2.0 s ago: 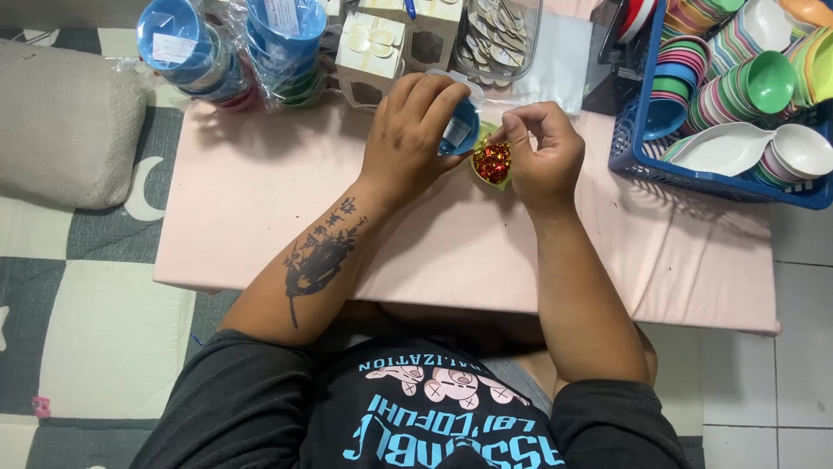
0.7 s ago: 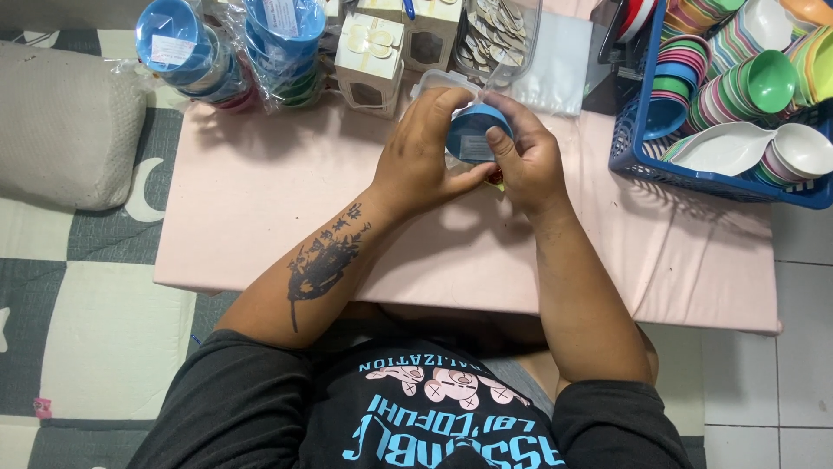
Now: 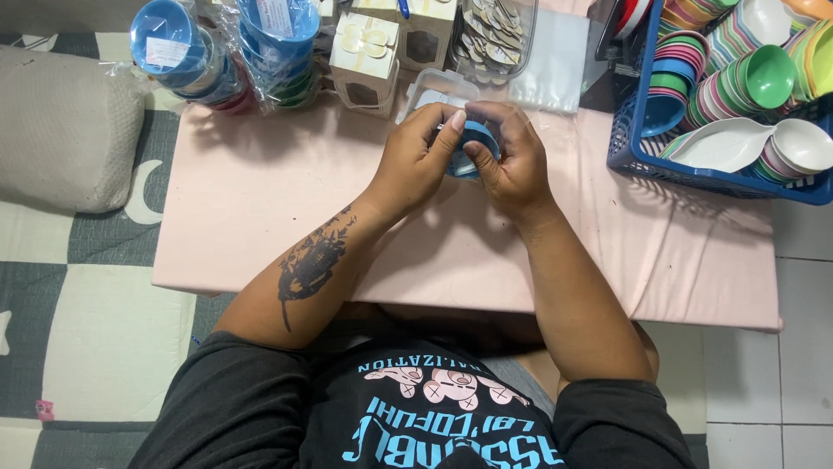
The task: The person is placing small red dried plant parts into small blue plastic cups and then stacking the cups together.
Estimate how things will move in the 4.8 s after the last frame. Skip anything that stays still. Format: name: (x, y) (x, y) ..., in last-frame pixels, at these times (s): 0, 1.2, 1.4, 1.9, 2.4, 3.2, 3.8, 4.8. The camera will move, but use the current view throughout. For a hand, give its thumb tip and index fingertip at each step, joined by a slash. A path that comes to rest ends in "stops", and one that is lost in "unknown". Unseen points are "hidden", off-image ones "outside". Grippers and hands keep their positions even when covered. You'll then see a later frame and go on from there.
small blue cup in clear plastic bag: (472, 147) (449, 161) (447, 161) (444, 167) (445, 162) (451, 151) (447, 148) (449, 155)
left hand: (459, 114)/(471, 117) (461, 118)/(459, 123) (461, 121)/(457, 128) (469, 138)/(463, 139) (479, 196)/(460, 136) (463, 146)/(465, 116) (463, 148)/(452, 124) (445, 149)/(449, 141)
right hand: (469, 142)/(472, 105) (479, 134)/(473, 128) (479, 132)/(479, 123) (473, 134)/(474, 121) (476, 137)/(480, 134) (490, 129)/(495, 124) (478, 173)/(507, 78) (472, 144)/(473, 137)

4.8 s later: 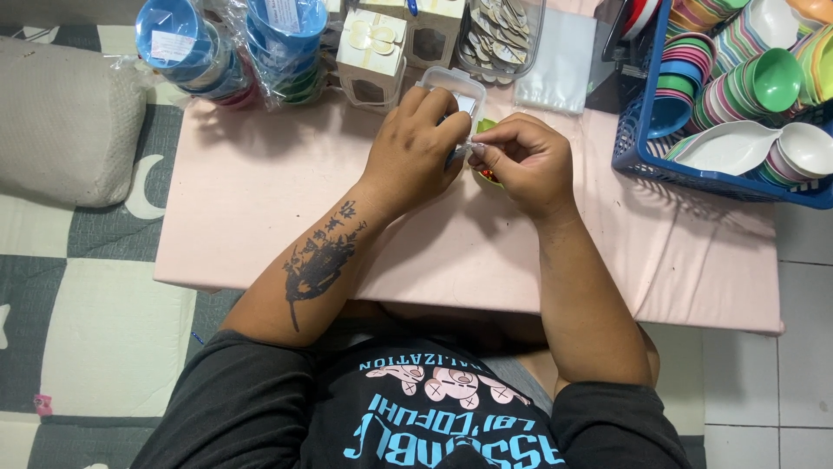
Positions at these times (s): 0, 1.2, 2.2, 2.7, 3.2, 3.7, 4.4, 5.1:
small blue cup in clear plastic bag: (454, 154) (456, 153) (454, 156) (463, 155) (450, 155) (455, 156) (465, 134) (460, 121)
left hand: (450, 148)/(455, 140) (455, 151)/(448, 143) (462, 152)/(458, 139) (463, 150)/(460, 137) (459, 156)/(455, 138) (461, 155)/(461, 133) (482, 136)/(476, 108) (480, 121)/(469, 127)
right hand: (478, 143)/(479, 136) (463, 158)/(460, 141) (472, 146)/(472, 140) (483, 141)/(478, 141) (466, 166)/(466, 138) (471, 148)/(473, 141) (490, 129)/(493, 122) (487, 135)/(491, 131)

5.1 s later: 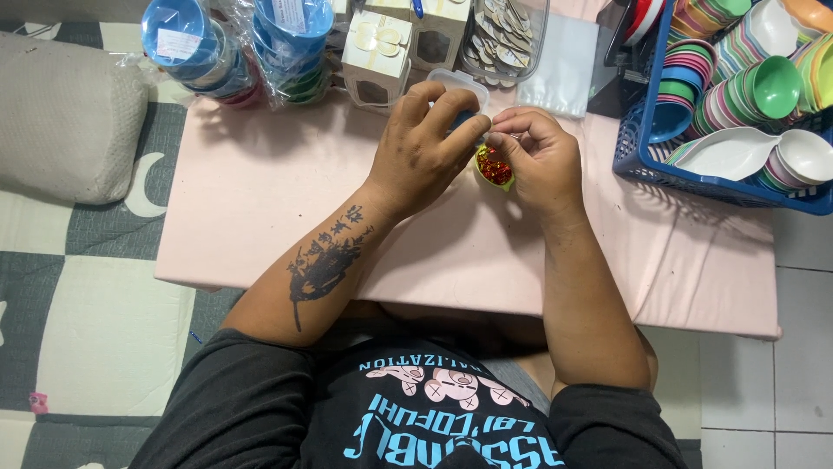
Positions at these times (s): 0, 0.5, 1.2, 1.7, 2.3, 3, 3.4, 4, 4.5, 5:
small blue cup in clear plastic bag: (463, 122) (469, 123) (468, 137) (464, 129) (467, 133) (475, 134) (477, 114) (467, 142) (451, 170) (451, 167)
left hand: (483, 122)/(473, 128) (492, 144)/(477, 101) (447, 108)/(482, 108) (463, 116)/(484, 102) (472, 139)/(486, 97) (491, 173)/(499, 114) (479, 149)/(475, 80) (477, 173)/(471, 147) (475, 178)/(468, 152) (477, 159)/(475, 148)
right hand: (490, 137)/(494, 133) (500, 130)/(505, 128) (508, 145)/(514, 142) (508, 133)/(513, 132) (507, 125)/(503, 121) (515, 122)/(514, 118) (517, 122)/(518, 118) (504, 132)/(506, 131) (475, 155)/(475, 150) (482, 146)/(483, 139)

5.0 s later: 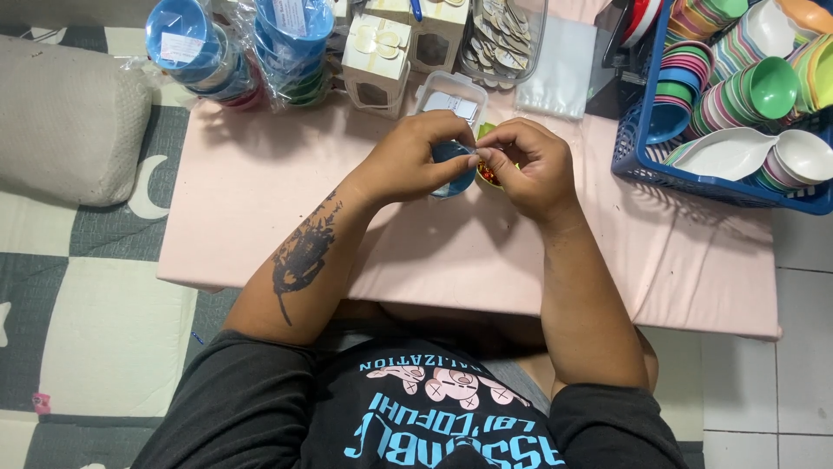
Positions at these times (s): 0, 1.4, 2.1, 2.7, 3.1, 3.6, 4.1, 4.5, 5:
left hand: (476, 160)/(473, 149) (470, 156)/(473, 152) (476, 156)/(476, 152) (466, 146)/(470, 144) (463, 140)/(467, 137) (469, 149)/(472, 144) stops
right hand: (481, 147)/(482, 140) (516, 122)/(510, 122) (480, 145)/(483, 144) (522, 118)/(522, 117) (507, 147)/(501, 138) (498, 148)/(498, 140) (496, 150)/(498, 140) (494, 148)/(496, 140) (497, 136)/(500, 129)

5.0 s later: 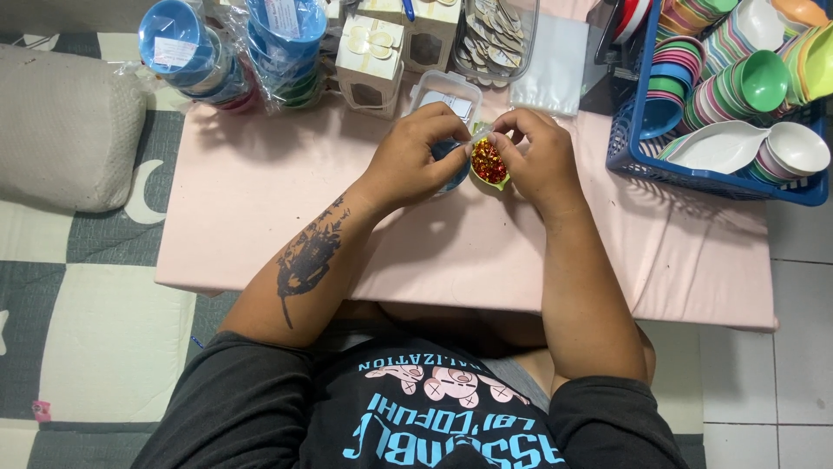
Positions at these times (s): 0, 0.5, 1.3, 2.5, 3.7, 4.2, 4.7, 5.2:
right hand: (492, 134)/(495, 127) (492, 138)/(496, 122) (491, 149)/(484, 141) (491, 148)/(490, 141) (489, 141)/(489, 135) (495, 147)/(494, 129) (491, 150)/(484, 135) (487, 146)/(493, 132)

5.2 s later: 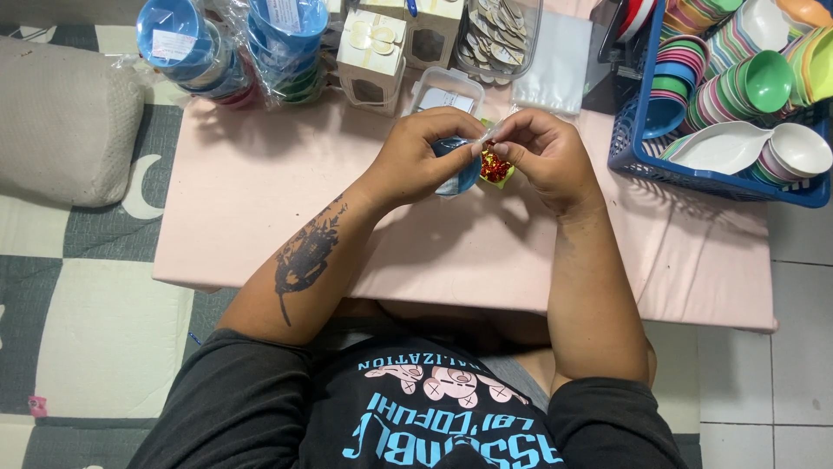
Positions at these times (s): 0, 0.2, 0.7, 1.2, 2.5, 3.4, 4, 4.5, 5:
small blue cup in clear plastic bag: (456, 165) (455, 165) (453, 161) (450, 153) (455, 167) (459, 162) (457, 157) (451, 152) (462, 148)
gold metallic twist tie: (488, 146) (488, 146) (485, 143) (483, 134) (477, 150) (481, 140) (478, 134) (476, 132) (484, 129)
left hand: (480, 144)/(485, 144) (479, 147)/(485, 144) (476, 143)/(480, 140) (470, 132)/(479, 126) (474, 152)/(482, 148) (476, 140)/(482, 140) (475, 137)/(480, 137) (472, 142)/(478, 140) (475, 141)/(480, 116)
right hand: (489, 144)/(495, 129) (491, 144)/(496, 130) (489, 149)/(494, 131) (493, 133)/(493, 125) (473, 154)/(475, 128) (482, 143)/(487, 135) (485, 137)/(490, 130) (479, 136)/(483, 125) (490, 129)/(491, 129)

